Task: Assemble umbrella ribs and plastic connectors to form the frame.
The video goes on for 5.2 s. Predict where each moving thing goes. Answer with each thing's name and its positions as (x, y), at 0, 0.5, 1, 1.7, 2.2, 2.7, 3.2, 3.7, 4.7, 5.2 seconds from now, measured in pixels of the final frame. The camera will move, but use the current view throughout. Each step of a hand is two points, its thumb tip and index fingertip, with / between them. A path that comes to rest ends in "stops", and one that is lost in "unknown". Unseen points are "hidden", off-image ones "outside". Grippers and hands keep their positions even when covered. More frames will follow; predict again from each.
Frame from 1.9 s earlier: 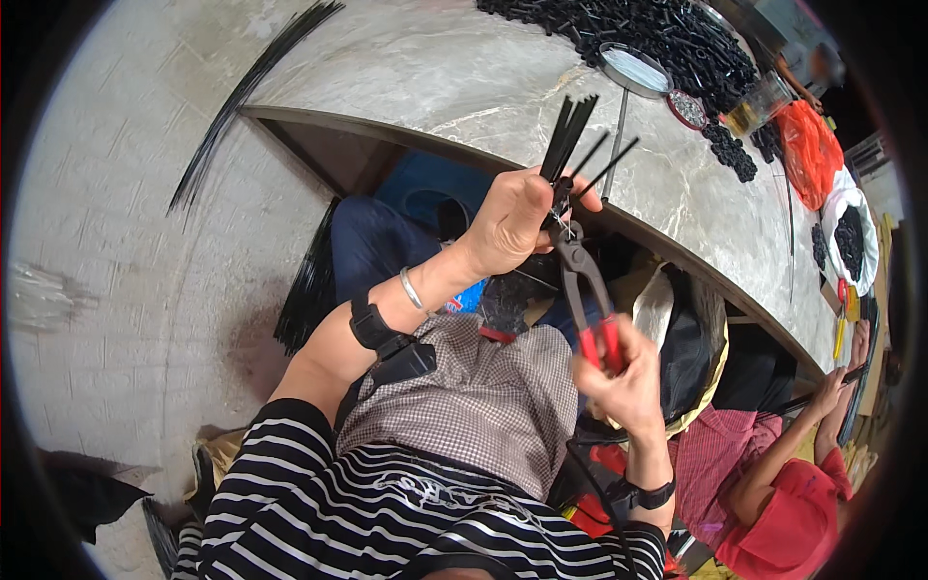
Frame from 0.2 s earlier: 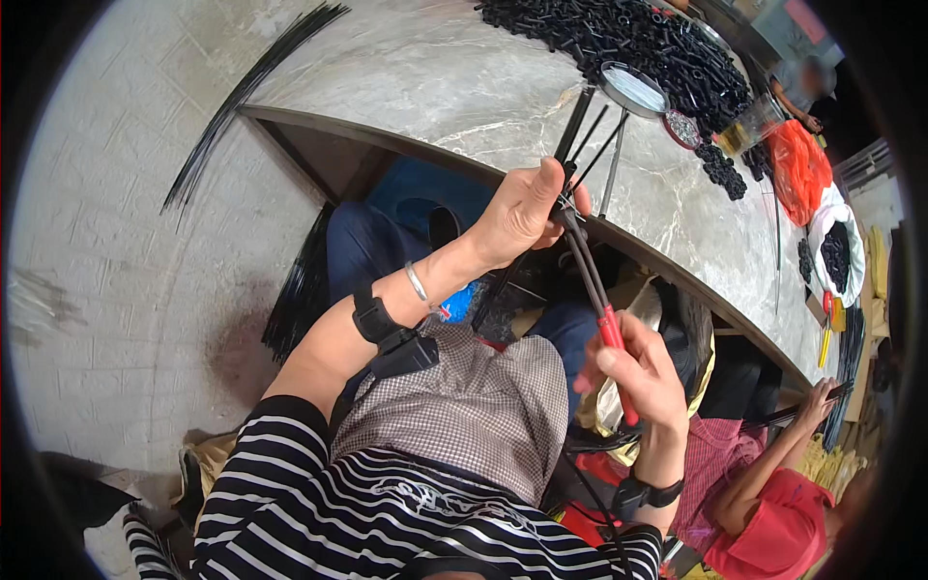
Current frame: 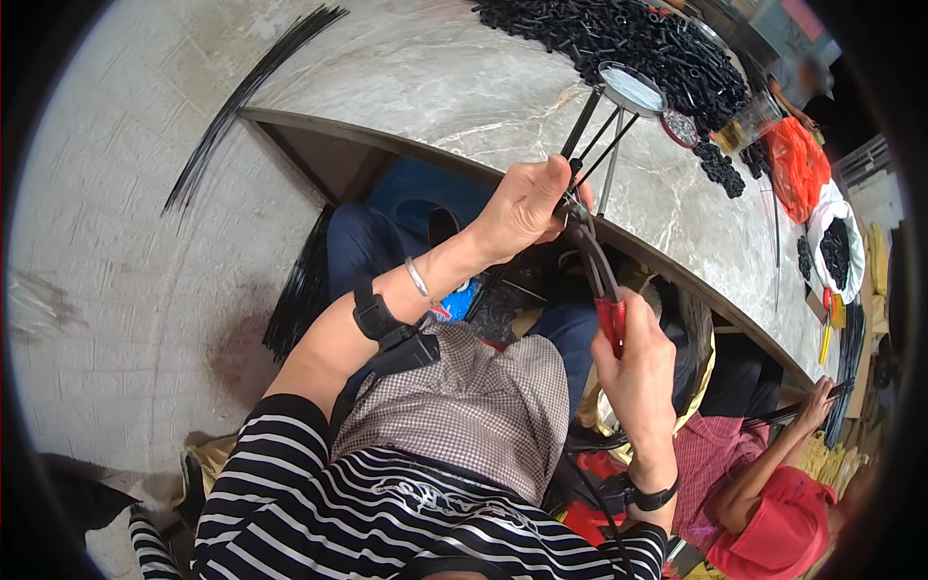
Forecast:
bundle of black umbrella ribs: (564, 196) (557, 204) (565, 208) (560, 211) (553, 205) (564, 195) (553, 190) (589, 203) (544, 173) (523, 142)
red-handled pliers: (603, 287) (603, 318) (611, 322) (581, 368) (578, 331) (587, 297) (601, 311) (618, 321) (580, 280) (650, 224)
left hand: (552, 155)/(584, 212) (546, 163)/(578, 226) (553, 157)/(595, 237) (541, 160)/(599, 233) (538, 156)/(591, 236) (558, 175)/(578, 231) (542, 135)/(587, 213) (590, 182)/(590, 235) (535, 132)/(572, 202) (560, 157)/(561, 158)
right hand: (594, 339)/(610, 300) (623, 353)/(590, 353) (609, 378)/(607, 354) (618, 386)/(574, 388) (569, 372)/(584, 317) (582, 342)/(599, 309) (606, 344)/(586, 346) (619, 351)/(599, 359) (573, 316)/(576, 331) (646, 251)/(648, 240)

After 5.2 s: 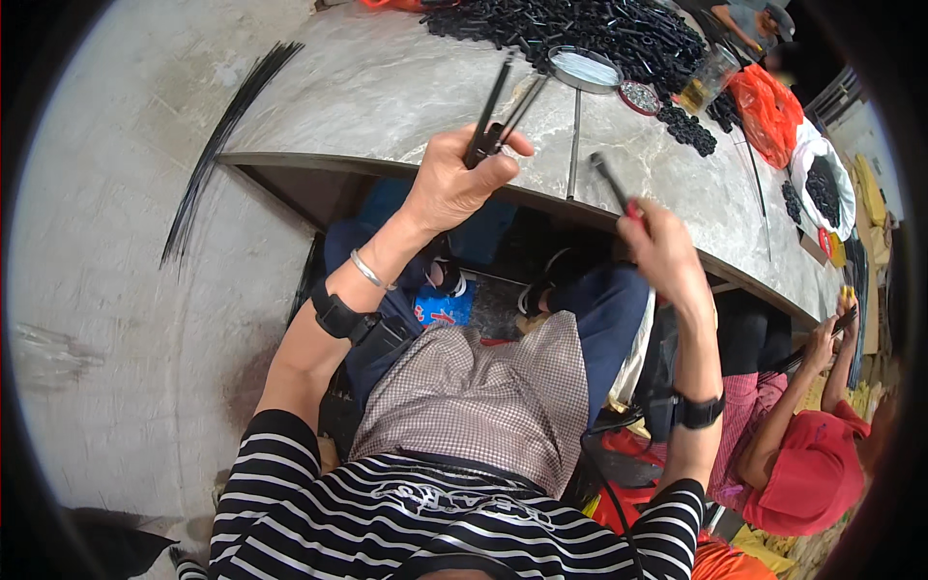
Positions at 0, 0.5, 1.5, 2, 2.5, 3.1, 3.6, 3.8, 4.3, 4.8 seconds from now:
bundle of black umbrella ribs: (483, 145) (565, 221) (530, 199) (540, 201) (526, 206) (525, 192) (522, 198) (529, 206) (533, 218) (526, 218)
red-handled pliers: (624, 200) (638, 139) stops
black plastic tube connector: hidden hidden hidden hidden hidden hidden (666, 46) (673, 75) (685, 152) (615, 148)
left hand: (516, 154)/(524, 153) (511, 177)/(626, 262) (533, 205)/(539, 166) (544, 227)/(546, 194) (523, 220)/(526, 196) (524, 214)/(523, 189) (527, 219)/(523, 196) (529, 216)/(524, 193) (534, 219)/(529, 197) (548, 217)/(550, 154)
right hand: (626, 227)/(627, 216) (529, 313)/(515, 268) (548, 231)/(558, 175) (573, 194)/(545, 162) (593, 166)/(574, 127) (645, 60)/(645, 56) (662, 49)/(662, 48) (683, 69)/(672, 62) (710, 148)/(694, 118) (626, 146)/(637, 127)

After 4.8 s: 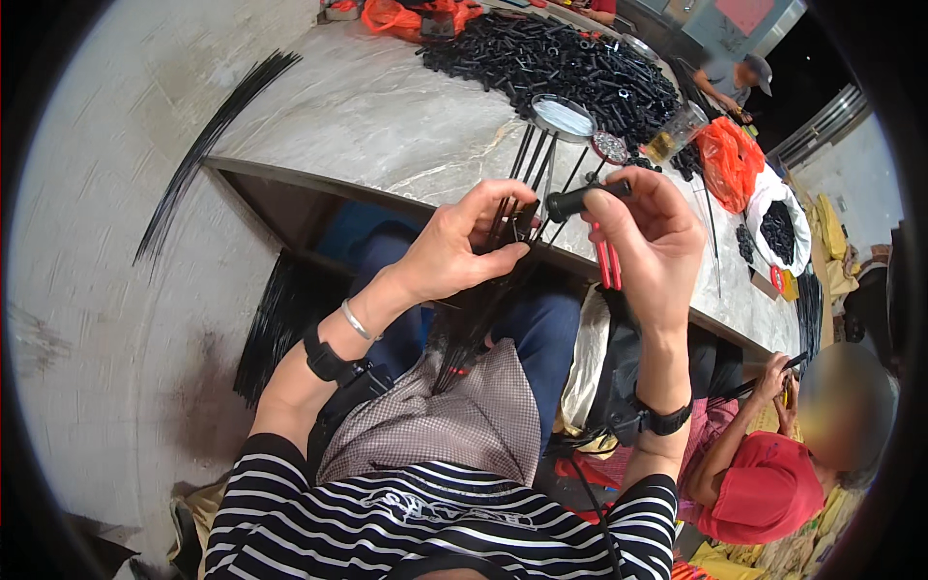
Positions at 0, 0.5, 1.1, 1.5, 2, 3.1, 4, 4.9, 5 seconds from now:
bundle of black umbrella ribs: (500, 254) (498, 258) (498, 261) (496, 252) (481, 249) (547, 267) (704, 285) (493, 253) (493, 251)
black plastic tube connector: (586, 199) (544, 198) (540, 205) (532, 197) (507, 170) (622, 221) (769, 246) (508, 165) (507, 165)
left hand: (519, 253)/(527, 198) (523, 250)/(520, 205) (519, 252)/(514, 216) (511, 249)/(509, 212) (498, 219)/(488, 189) (602, 245)/(603, 217) (718, 291)/(749, 247) (506, 231)/(534, 206) (507, 230)/(533, 206)
right hand: (596, 198)/(606, 181) (551, 177)/(558, 179) (544, 184)/(560, 187) (538, 187)/(553, 182) (487, 314)/(494, 303) (536, 306)/(519, 294) (719, 305)/(721, 286) (514, 252)/(518, 246) (515, 253)/(518, 247)

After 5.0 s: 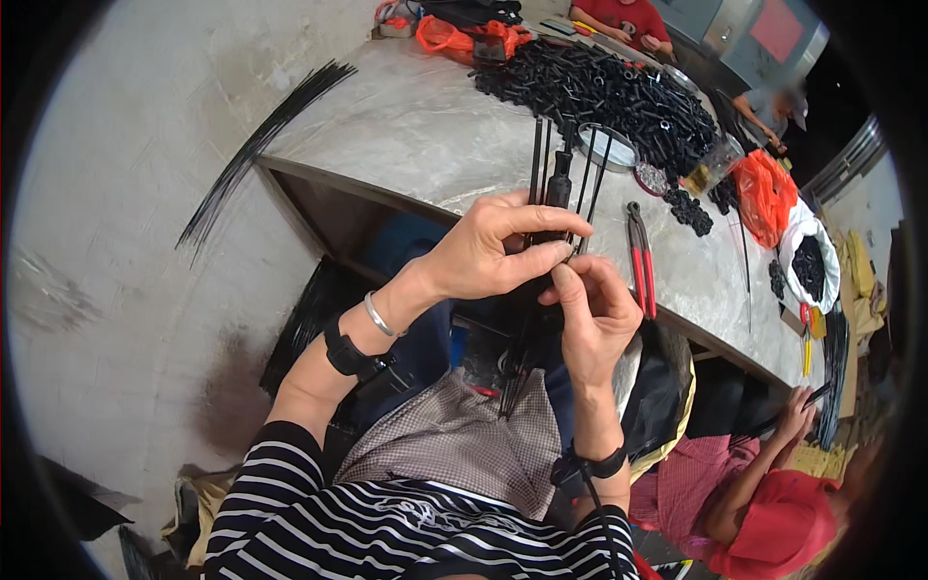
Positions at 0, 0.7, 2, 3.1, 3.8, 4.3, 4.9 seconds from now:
bundle of black umbrella ribs: (539, 268) (553, 275) (580, 277) (585, 283) (572, 279) (569, 280) (566, 286)
black plastic tube connector: (557, 187) (566, 194) (604, 198) (604, 212) (594, 215) stops
left hand: (553, 250)/(579, 228) (572, 253)/(587, 241) (586, 258)/(611, 211) (590, 256)/(576, 160) (583, 251)/(594, 234) stops
right hand: (559, 272)/(562, 267) (566, 276)/(571, 270) (600, 272)/(606, 264) (599, 271)/(605, 265) (591, 268)/(595, 265) (587, 270)/(591, 264) (583, 273)/(588, 272)

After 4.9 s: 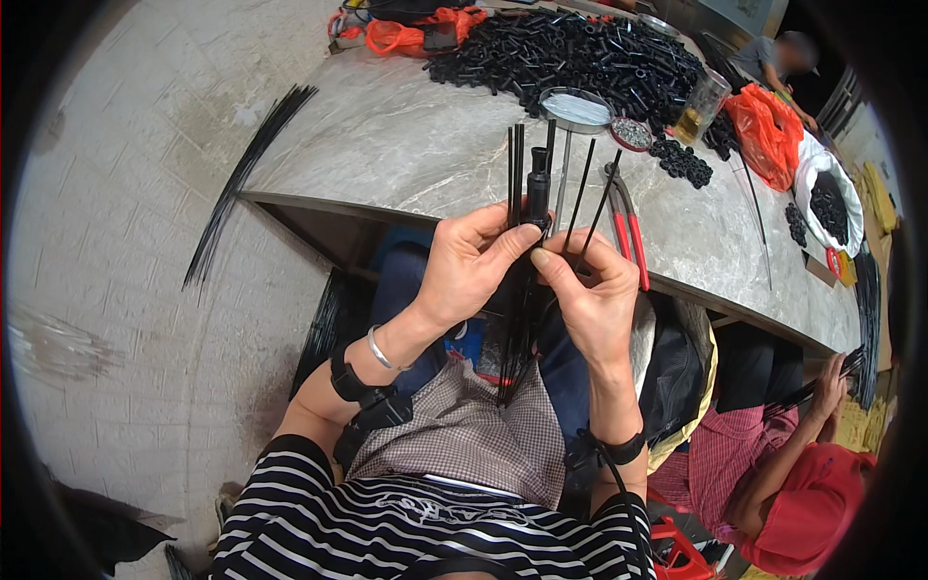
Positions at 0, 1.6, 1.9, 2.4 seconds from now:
black plastic tube connector: (536, 188) (521, 206) (521, 206) (514, 205)
left hand: (533, 230)/(543, 209) (513, 256)/(531, 222) stops

